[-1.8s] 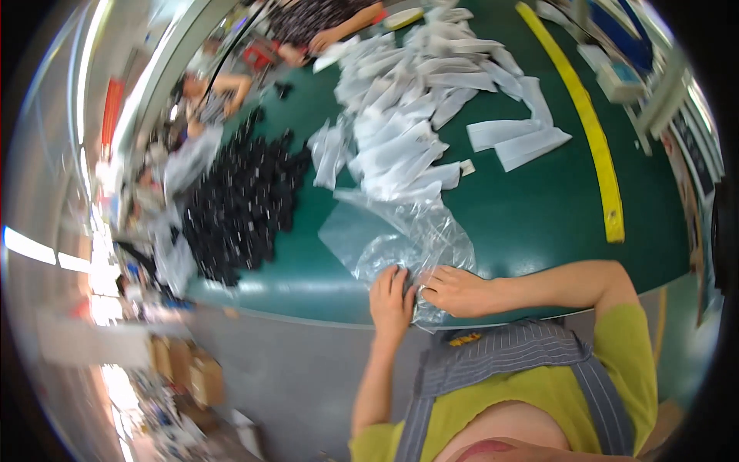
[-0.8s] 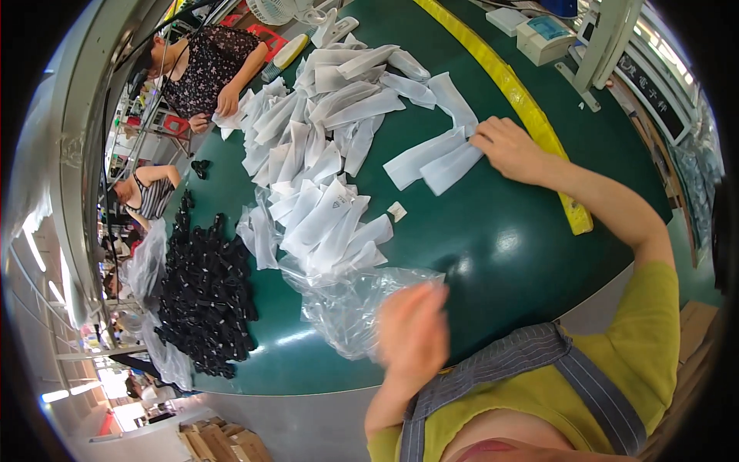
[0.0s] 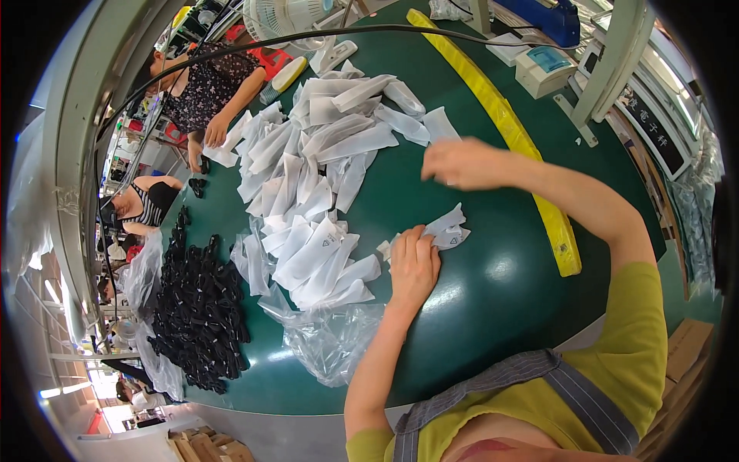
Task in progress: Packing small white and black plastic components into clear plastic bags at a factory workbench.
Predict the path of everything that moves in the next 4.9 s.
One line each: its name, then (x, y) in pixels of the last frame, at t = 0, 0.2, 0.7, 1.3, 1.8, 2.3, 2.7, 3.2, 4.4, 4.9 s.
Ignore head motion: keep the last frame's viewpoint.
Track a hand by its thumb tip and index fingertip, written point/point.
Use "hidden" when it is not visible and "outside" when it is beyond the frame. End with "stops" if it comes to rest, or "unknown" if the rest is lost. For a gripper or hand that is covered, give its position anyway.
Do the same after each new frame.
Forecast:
large clear plastic bag: (329, 337) (329, 337) (329, 337) (329, 337) (329, 337) (329, 337) (329, 337) (329, 337) (329, 337) (350, 346)
bunch of small white pouches: (436, 234) (453, 240) (451, 235) (473, 254) (458, 243) (458, 235) (461, 246) (451, 248) (445, 255) (434, 388)
left hand: (438, 247)/(430, 235) (461, 257)/(447, 228) (468, 258)/(449, 236) (493, 277)/(473, 237) (490, 268)/(467, 234) (493, 257)/(462, 225) (492, 273)/(468, 231) (484, 270)/(450, 218) (448, 287)/(435, 266) (388, 351)/(385, 340)
right hand: (449, 174)/(437, 171) (455, 144)/(445, 141) (419, 142)/(426, 127) (457, 195)/(444, 179) (452, 195)/(450, 192) (448, 110)/(439, 95) (477, 214)/(462, 211) (498, 272)/(459, 219) (470, 268)/(443, 227) (478, 374)/(426, 354)

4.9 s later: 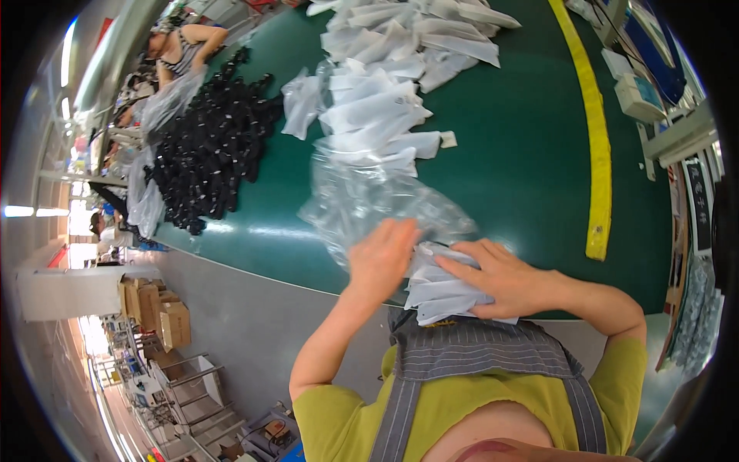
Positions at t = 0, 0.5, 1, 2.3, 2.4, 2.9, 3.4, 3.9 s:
large clear plastic bag: (375, 208) (515, 191) (526, 178) (538, 122) stops
bunch of small white pouches: (448, 285) (486, 159) (507, 122) (532, 81) stops
bunch of small white pouches: hidden hidden hidden (418, 206) (403, 202) (428, 242) (418, 237) (427, 234)
left hand: (407, 235)/(410, 221) (580, 314)/(596, 300) (514, 179)/(517, 197) (400, 162)/(389, 145) (408, 198)/(404, 180) (436, 252)/(438, 239) (431, 249)/(422, 230) (440, 250)/(426, 219)
right hand: (477, 306)/(445, 254) (505, 193)/(512, 136) (516, 142)/(528, 99) (460, 193)/(439, 172) (456, 191)/(436, 171) (456, 202)/(446, 186) (438, 218)/(431, 207) (444, 174)/(430, 161)

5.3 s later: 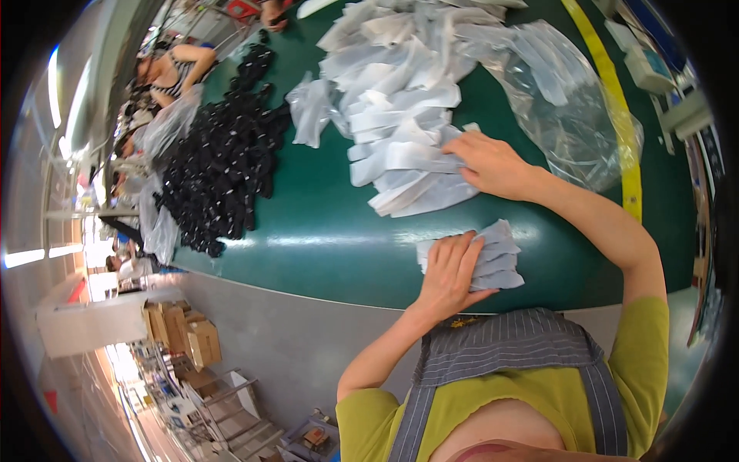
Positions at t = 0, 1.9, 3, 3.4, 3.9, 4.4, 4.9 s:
large clear plastic bag: (560, 104) (562, 96) (581, 143) (570, 131) stops
bunch of small white pouches: (476, 258) (604, 229) hidden hidden hidden hidden hidden
bunch of small white pouches: hidden (417, 198) (430, 193) (428, 238) (436, 226) (442, 239) (444, 229)
left hand: (488, 286)/(478, 237) (580, 180)/(581, 145) (442, 202)/(441, 180) (443, 244)/(443, 231) (451, 246)/(439, 219) (450, 260)/(447, 235) (453, 250)/(441, 215)
right hand: (469, 168)/(450, 148) (597, 258)/(605, 200) (626, 245)/(622, 238) (431, 193)/(421, 187) (378, 177)/(375, 166) (395, 213)/(393, 204) (435, 181)/(429, 172)

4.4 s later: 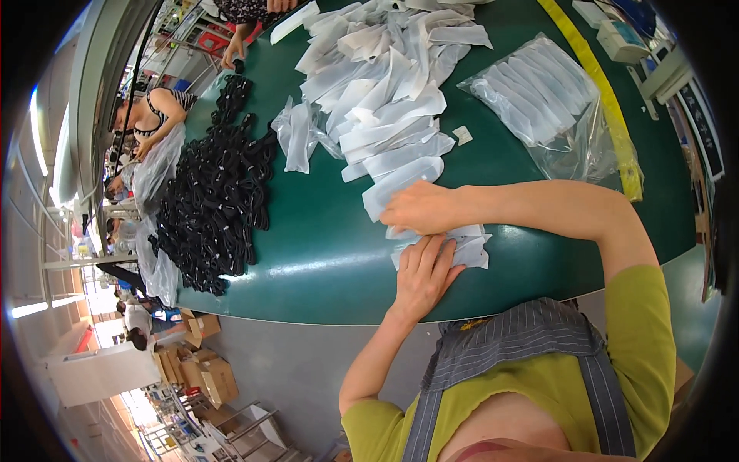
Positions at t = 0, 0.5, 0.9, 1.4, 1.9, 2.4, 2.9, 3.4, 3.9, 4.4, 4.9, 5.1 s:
large clear plastic bag: (545, 110) (545, 110) (545, 110) (545, 110) (545, 110) (545, 110) (545, 110) (552, 125) (558, 136) (558, 129) stops
bunch of small white pouches: (445, 247) (445, 237) (450, 235) (436, 212) (477, 214) (489, 226) (652, 257) (553, 101) hidden hidden hidden hidden
bunch of small white pouches: hidden hidden hidden hidden hidden hidden hidden hidden (389, 136) (446, 215) (446, 273) (451, 284)
left hand: (456, 266)/(449, 243) (457, 256)/(440, 223) (456, 268)/(427, 215) (454, 245)/(418, 212) (452, 239)/(446, 215) (470, 219)/(462, 184) (579, 242)/(582, 188) (585, 196)/(599, 177) (426, 144)/(409, 112) (463, 205)/(449, 183) (467, 277)/(464, 255) (468, 286)/(465, 267)
right hand: (394, 229)/(390, 221) (429, 190)/(421, 182) (432, 164)/(421, 157) (477, 223)/(468, 206) (474, 246)/(472, 177) (483, 262)/(466, 211) (638, 311)/(640, 224) (539, 116)/(548, 67) (607, 202)/(603, 171) (517, 266)/(505, 242) (490, 266)/(475, 249) (476, 260)/(462, 242)

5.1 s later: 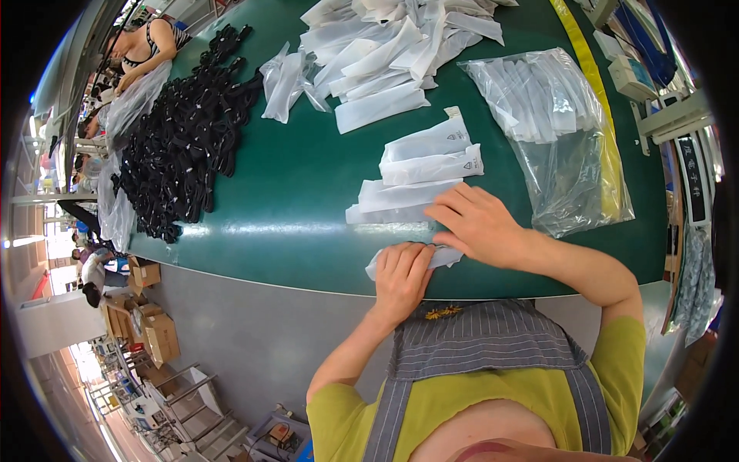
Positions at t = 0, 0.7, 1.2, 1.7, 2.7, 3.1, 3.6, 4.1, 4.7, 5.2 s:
large clear plastic bag: (548, 136) (548, 136) (548, 136) (548, 136) (548, 136) (548, 136) (560, 123) (551, 111) stops
bunch of small white pouches: (413, 260) (449, 247) (444, 242) (439, 234) (442, 189) (461, 195) (574, 214) (533, 86) hidden hidden
bunch of small white pouches: hidden hidden hidden hidden hidden hidden hidden hidden (385, 122) (389, 167)
left hand: (430, 266)/(431, 244) (453, 259)/(444, 235) (456, 264)/(447, 236) (450, 259)/(443, 219) (456, 239)/(422, 187) (455, 236)/(455, 194) (544, 203)/(558, 174) (561, 213)/(583, 197) (404, 98)/(411, 74) (356, 173)/(351, 150)
right hand: (443, 239)/(433, 218) (454, 203)/(439, 189) (390, 227)/(390, 222) (459, 170)/(446, 155) (449, 219)/(457, 173) (457, 233)/(439, 177) (568, 225)/(579, 171) (499, 86)/(516, 50) (646, 200)/(638, 178) (653, 277)/(640, 277)

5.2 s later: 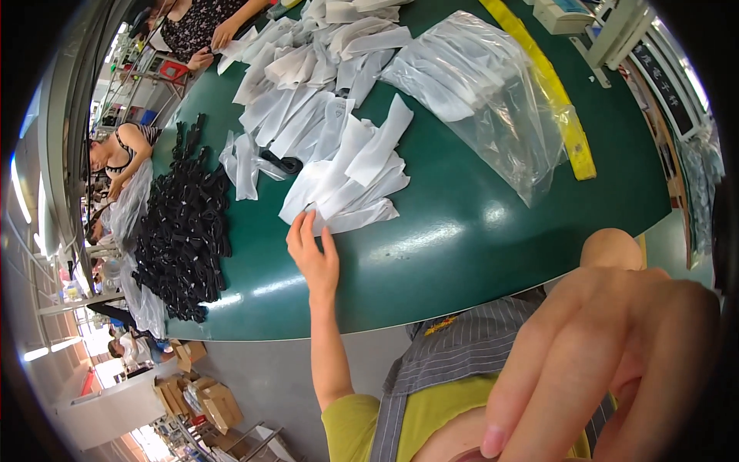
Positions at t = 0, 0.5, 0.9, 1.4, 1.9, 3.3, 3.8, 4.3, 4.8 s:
large clear plastic bag: (485, 98) (485, 98) (485, 98) (485, 98) (485, 98) (485, 98) (477, 84) (477, 92) (456, 100)
bunch of small white pouches: (352, 214) (371, 237) (383, 260) (373, 234) (392, 230) (406, 239) (581, 193) (499, 101) hidden
left hand: (326, 229)/(313, 212) (332, 255)/(329, 250) (395, 267)/(389, 247) (389, 236)/(381, 222) (411, 250)/(399, 223) (428, 259)/(377, 210) (524, 174)/(518, 129) (516, 183)/(529, 164) (382, 186)/(367, 163)
right hand: (591, 278)/(573, 282) (403, 202)/(391, 197) (400, 194)/(388, 186) (404, 215)/(392, 209) (401, 159)/(390, 149) (436, 266)/(397, 228) (582, 247)/(592, 178) (510, 133)/(512, 82) (529, 238)/(506, 208)

